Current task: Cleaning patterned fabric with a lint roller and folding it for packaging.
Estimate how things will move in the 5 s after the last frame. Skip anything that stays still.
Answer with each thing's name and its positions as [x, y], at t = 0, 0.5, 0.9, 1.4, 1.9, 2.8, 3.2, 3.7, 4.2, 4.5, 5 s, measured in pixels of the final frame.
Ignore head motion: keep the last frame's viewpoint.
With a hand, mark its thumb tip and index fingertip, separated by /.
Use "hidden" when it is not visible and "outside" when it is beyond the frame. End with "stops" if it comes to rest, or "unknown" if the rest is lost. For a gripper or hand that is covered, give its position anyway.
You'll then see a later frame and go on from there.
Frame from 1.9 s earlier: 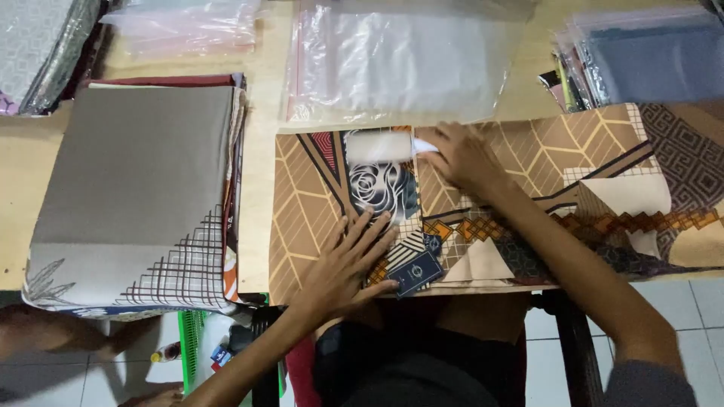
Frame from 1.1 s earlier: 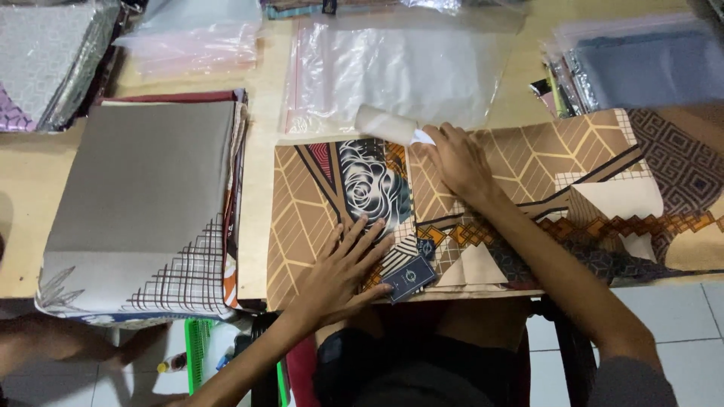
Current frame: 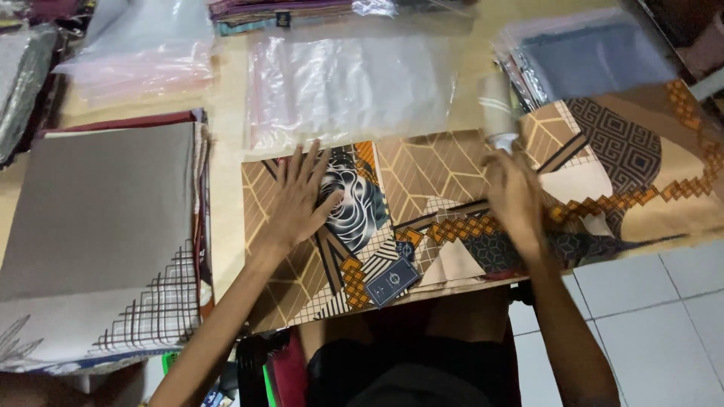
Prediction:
white lint roller: [499, 115] [221, 138] [182, 138] [141, 130] [427, 173] [476, 271] [466, 278] [450, 295] [554, 235] [391, 211] [406, 181]
left hand: [346, 192]/[333, 150] [271, 264]/[250, 238] [260, 261]/[255, 248] [256, 268]/[226, 253] [391, 214]/[389, 193] [398, 213]/[403, 173] [400, 215]/[403, 175] [400, 213]/[402, 174] [383, 187]/[386, 151] [357, 187]/[352, 175] [361, 184]/[352, 172]
right hand: [494, 168]/[479, 167] [266, 164]/[256, 164] [246, 172]/[228, 171] [208, 172]/[188, 172] [447, 235]/[422, 230] [487, 323]/[469, 316] [482, 333]/[466, 329] [467, 352]/[452, 352] [551, 293]/[526, 284] [412, 260]/[398, 252] [417, 221]/[403, 218]

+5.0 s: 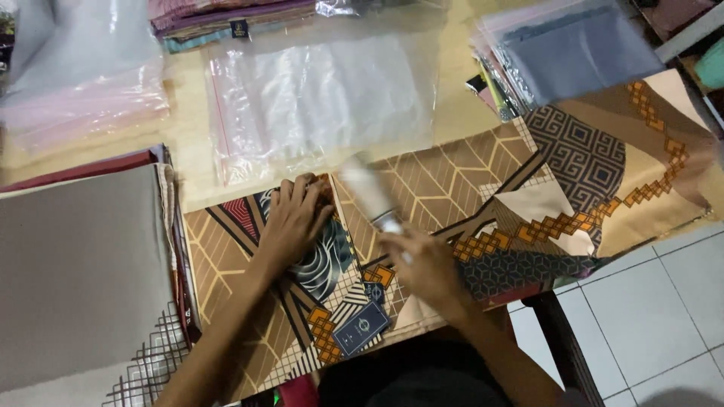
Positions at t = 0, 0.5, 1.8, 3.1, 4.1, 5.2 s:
white lint roller: [376, 203] [498, 156] [428, 189] [498, 168] [455, 252] [441, 306]
clear plastic zip bag: [379, 11] [379, 11] [294, 60] [316, 102] stops
left hand: [330, 207]/[319, 193] [332, 209]/[324, 189] [187, 53]/[164, 24] [337, 191]/[332, 156] stops
right hand: [389, 247]/[376, 242] [497, 199]/[487, 198] [436, 234]/[424, 228] [494, 210]/[486, 206] [459, 305]/[452, 291] [457, 362]/[444, 356]

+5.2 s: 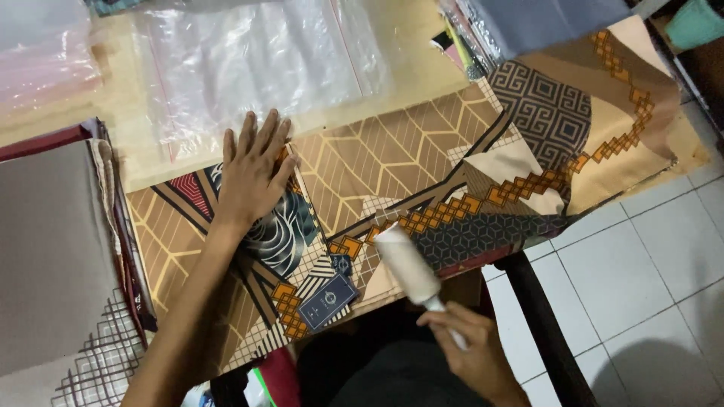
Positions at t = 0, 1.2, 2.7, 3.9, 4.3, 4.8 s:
white lint roller: [414, 274] [482, 242] [425, 50] [472, 246] [390, 286] [505, 245]
brown patterned fabric with tag: [405, 194] [405, 194] [419, 187] [412, 186] stops
left hand: [295, 157]/[287, 119] [299, 158]/[290, 116] [165, 168]/[157, 180] [287, 283]/[248, 236] stops
right hand: [431, 328]/[418, 323] [488, 295]/[473, 289] [464, 73]/[456, 62] [476, 318]/[464, 300] [413, 339]/[403, 348] [508, 303]/[493, 309]

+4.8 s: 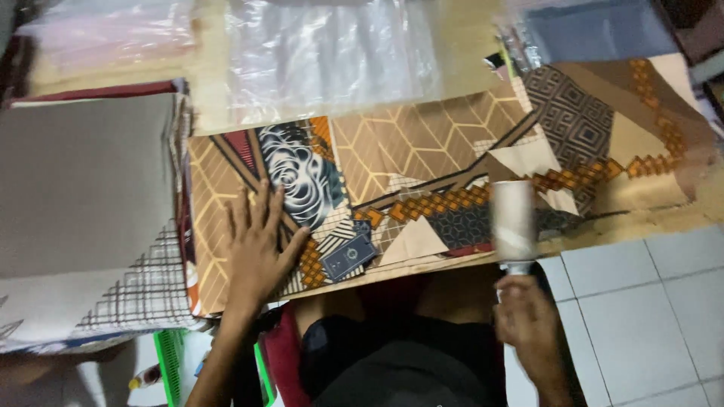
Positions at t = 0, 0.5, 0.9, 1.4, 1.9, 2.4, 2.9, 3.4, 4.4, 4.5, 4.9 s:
white lint roller: [515, 232] [366, 192] [226, 185] [247, 193] [239, 145] [317, 145] [331, 184] [383, 260] [343, 241] [352, 284] [344, 207]
left hand: [307, 229]/[282, 185] [301, 270]/[286, 224] [301, 281]/[293, 239] [264, 269]/[254, 233] [262, 277]/[250, 233] [312, 290]/[303, 245] [289, 141]/[302, 138] [298, 195]/[314, 171] [313, 154]/[315, 134] [313, 151]/[315, 132] [295, 175]/[288, 140]
right hand: [512, 287]/[497, 294] [385, 236]/[383, 210] [269, 179]/[251, 168] [287, 185]/[275, 176] [287, 152]/[271, 139] [354, 150]/[352, 142] [371, 188]/[366, 175] [427, 253]/[412, 235] [381, 239]/[379, 228] [389, 273]/[384, 263] [385, 208]/[374, 192]

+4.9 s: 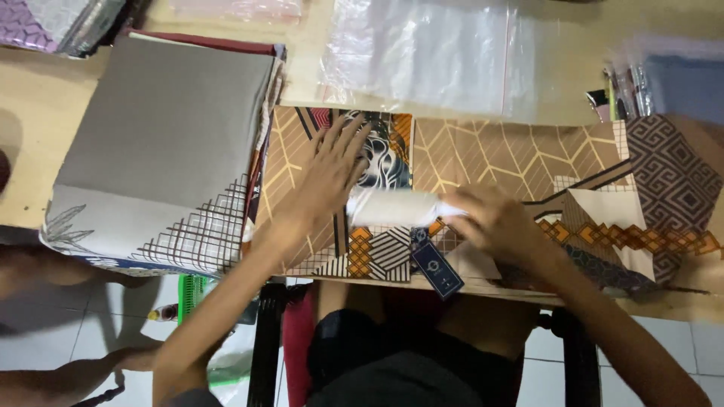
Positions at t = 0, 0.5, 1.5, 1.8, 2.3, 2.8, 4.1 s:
white lint roller: [404, 208] [391, 119] [296, 177] [295, 117] [304, 155] [295, 290] [454, 261]
left hand: [368, 165]/[370, 129] [397, 307]/[415, 257] [320, 264]/[329, 227] [317, 264]/[330, 229] [294, 118]/[297, 131] [307, 140]/[310, 139] [406, 239]/[413, 183]
right hand: [446, 220]/[438, 201] [428, 137]/[422, 120] [340, 178]/[329, 168] [329, 122]/[329, 109] [348, 163]/[336, 148] [344, 313]/[337, 298] [457, 305]/[433, 303]

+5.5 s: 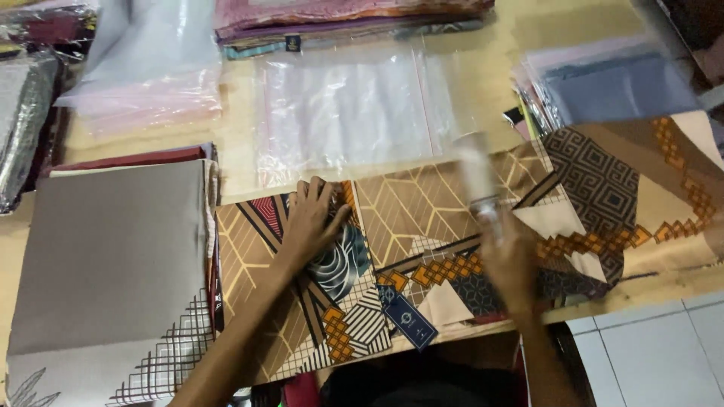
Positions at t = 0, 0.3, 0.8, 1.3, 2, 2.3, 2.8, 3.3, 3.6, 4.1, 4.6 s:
white lint roller: [480, 184] [400, 215] [418, 199] [512, 178] [535, 167] [415, 247] [435, 274] [489, 282] [513, 287] [490, 303] [439, 316]
right hand: [477, 221]/[480, 229] [411, 249]/[420, 245] [425, 235]/[434, 228] [506, 210]/[517, 206] [531, 198]/[547, 194] [425, 287]/[438, 272] [442, 316]/[456, 300] [488, 330]/[498, 321] [508, 329]/[522, 323] [494, 346]/[505, 339] [450, 363]/[458, 350]

